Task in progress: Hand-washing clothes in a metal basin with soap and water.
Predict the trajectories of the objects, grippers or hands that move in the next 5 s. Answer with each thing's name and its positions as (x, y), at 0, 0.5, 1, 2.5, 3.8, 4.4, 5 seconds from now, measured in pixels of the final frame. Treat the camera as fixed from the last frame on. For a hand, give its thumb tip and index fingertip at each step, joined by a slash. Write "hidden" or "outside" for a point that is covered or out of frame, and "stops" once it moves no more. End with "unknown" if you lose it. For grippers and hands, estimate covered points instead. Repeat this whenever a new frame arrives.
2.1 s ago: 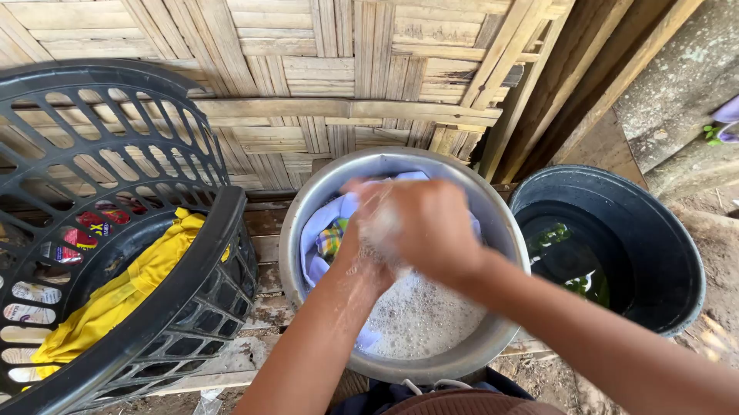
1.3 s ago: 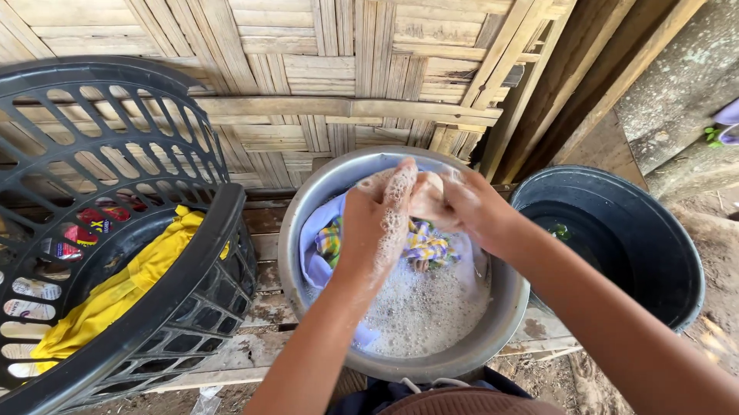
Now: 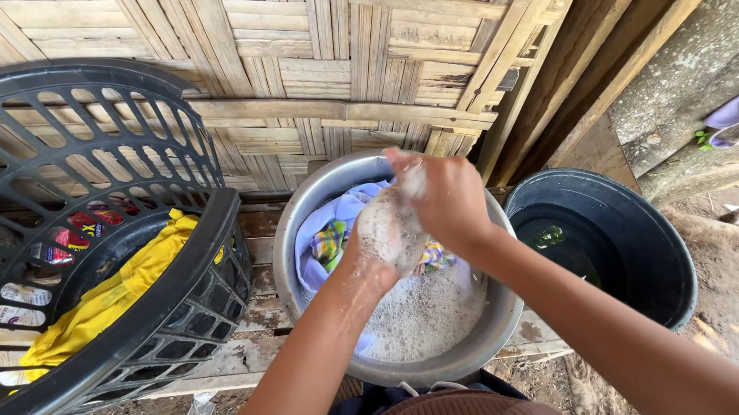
small beige garment: (395, 219) (398, 223) (412, 220) (404, 291) (374, 214) (398, 225) (380, 216)
left hand: (394, 188)/(414, 187) (389, 199)/(397, 207) (377, 237)/(393, 232) (387, 289)/(385, 284) (384, 185)/(393, 211) (382, 179)/(408, 200) (356, 189)/(340, 200)
right hand: (387, 182)/(383, 167) (406, 202)/(421, 201) (439, 202)/(429, 209) (423, 291)/(422, 290) (343, 249)/(359, 246) (402, 199)/(402, 195) (391, 198)/(408, 220)

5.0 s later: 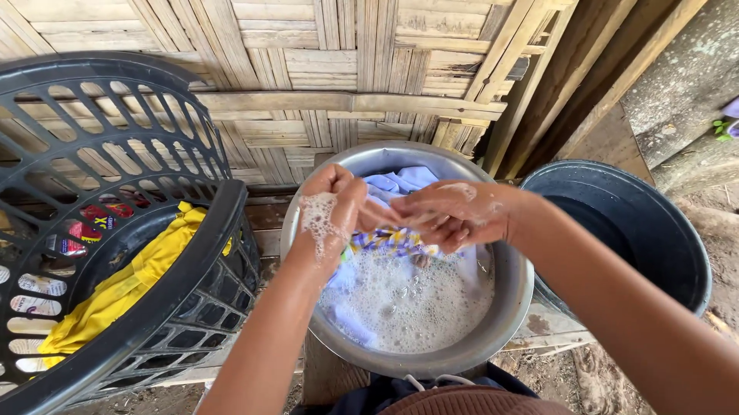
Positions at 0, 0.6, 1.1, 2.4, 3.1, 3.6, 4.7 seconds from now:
small beige garment: (387, 214) (390, 212) (377, 224) (414, 199) (402, 235) (411, 226) (398, 237)
left hand: (363, 187)/(347, 198) (378, 186)/(378, 214) (401, 156)/(420, 170) (416, 193)/(405, 213) (388, 215)/(393, 226) (390, 194)/(416, 199) (387, 180)/(403, 196)
right hand: (399, 197)/(416, 218) (377, 164)/(388, 185) (367, 192)/(363, 177) (432, 195)/(398, 145) (408, 206)/(390, 203) (420, 142)/(407, 161) (378, 157)/(391, 183)

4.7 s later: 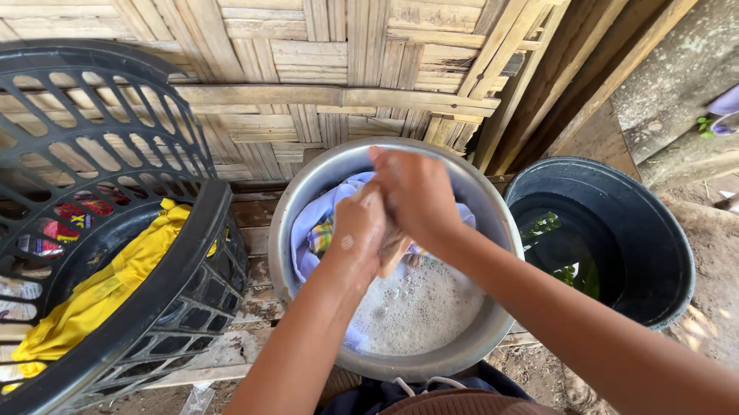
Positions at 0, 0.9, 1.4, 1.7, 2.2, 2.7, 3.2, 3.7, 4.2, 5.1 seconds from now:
small beige garment: (391, 236) (372, 241) (388, 243) (388, 235) (387, 193) (373, 241) (380, 184) (403, 239) (395, 201) (350, 190)
left hand: (380, 177)/(396, 193) (363, 181)/(389, 204) (378, 181)/(397, 230) (391, 199)/(398, 226) (308, 171)/(331, 175) (356, 171)/(360, 201) (383, 177)/(399, 195) (379, 222)/(398, 232) (362, 166)/(402, 180) (349, 147)/(365, 169)
right hand: (372, 155)/(384, 181) (364, 174)/(376, 196) (384, 158)/(390, 207) (393, 156)/(375, 204) (450, 132)/(412, 149) (362, 195)/(364, 185) (341, 202)/(355, 204) (406, 168)/(408, 199) (446, 146)/(395, 173) (352, 192)/(363, 191)

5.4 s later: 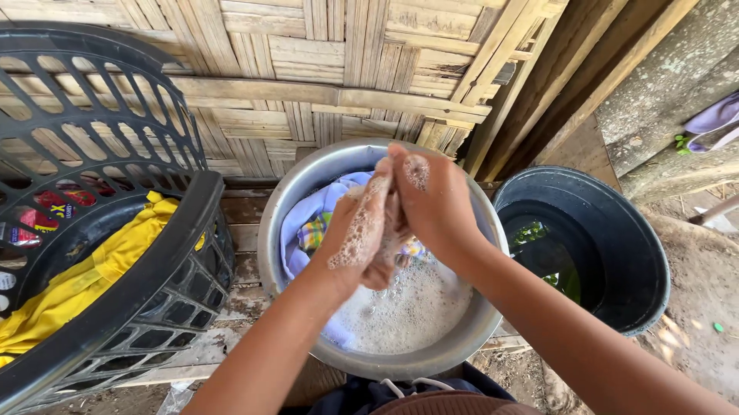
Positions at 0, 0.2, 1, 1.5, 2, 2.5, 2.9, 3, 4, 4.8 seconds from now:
small beige garment: (388, 236) (395, 220) (386, 204) (398, 215) (382, 235) (393, 236) (400, 236) (404, 257) (403, 233) (392, 268)
left hand: (385, 159)/(414, 196) (378, 162)/(400, 205) (293, 166)/(316, 171) (360, 183)/(377, 208) (389, 200)/(391, 216) (377, 219)/(402, 223) (385, 202)/(395, 243) (389, 207)/(408, 246) (374, 204)/(397, 205) (367, 193)/(391, 202)
right hand: (393, 152)/(394, 168) (393, 158)/(390, 178) (437, 171)/(389, 178) (423, 149)/(407, 161) (365, 191)/(396, 218) (339, 218)/(368, 246) (388, 214)/(400, 220) (390, 198)/(388, 206) (412, 175)/(387, 187) (349, 187)/(360, 194)

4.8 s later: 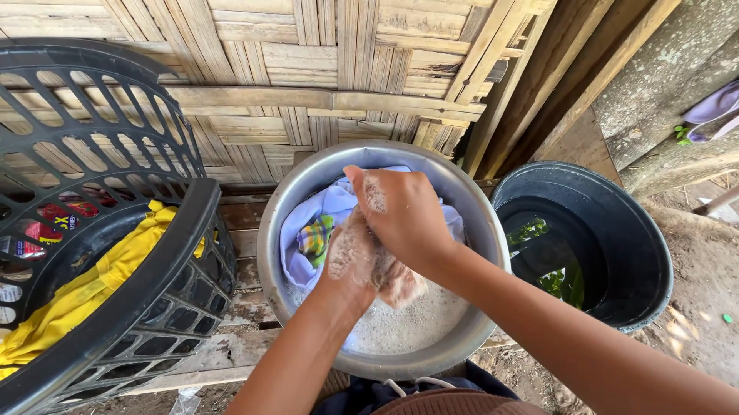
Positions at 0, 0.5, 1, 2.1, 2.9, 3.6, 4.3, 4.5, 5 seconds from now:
small beige garment: (388, 265) (377, 224) (367, 221) (348, 221) (371, 214) (370, 194) (385, 238) (391, 245) (368, 223)
left hand: (362, 192)/(386, 201) (379, 217)/(388, 206) (302, 208)/(312, 197) (360, 196)/(374, 207) (331, 172)/(368, 200) (363, 185)/(379, 204) (393, 229)/(378, 216) (386, 235)/(376, 241) (272, 184)/(304, 194)
right hand: (343, 185)/(355, 192) (388, 147)/(368, 191) (401, 204)/(373, 209) (322, 244)/(350, 257) (397, 141)/(384, 169) (325, 241)/(314, 221) (376, 192)/(357, 206) (376, 209)/(365, 213) (409, 208)/(376, 214)

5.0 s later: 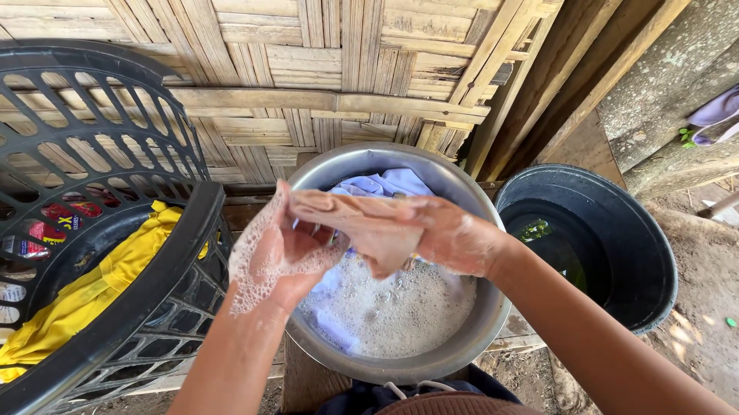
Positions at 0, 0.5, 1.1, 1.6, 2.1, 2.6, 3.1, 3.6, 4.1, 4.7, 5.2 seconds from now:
small beige garment: (372, 226) (385, 236) (371, 187) (380, 242) (388, 263) (398, 198) (374, 247) (385, 244) (380, 237) (403, 206) (375, 221)
left hand: (277, 186)/(308, 196) (347, 199)/(364, 221) (381, 177)/(403, 193) (351, 204)/(355, 240) (369, 243)/(365, 243) (362, 231)/(376, 229) (384, 208)/(371, 232) (357, 168)/(355, 209) (346, 165)/(352, 199) (366, 227)/(368, 229) (384, 188)/(401, 196)
right hand: (413, 211)/(380, 216) (376, 172)/(380, 183) (324, 228)/(323, 225) (384, 184)/(385, 209) (378, 258)/(362, 251) (431, 137)/(418, 160) (384, 199)/(366, 213) (380, 208)/(351, 190) (389, 219)/(370, 223) (436, 137)/(424, 142) (351, 242)/(341, 216)

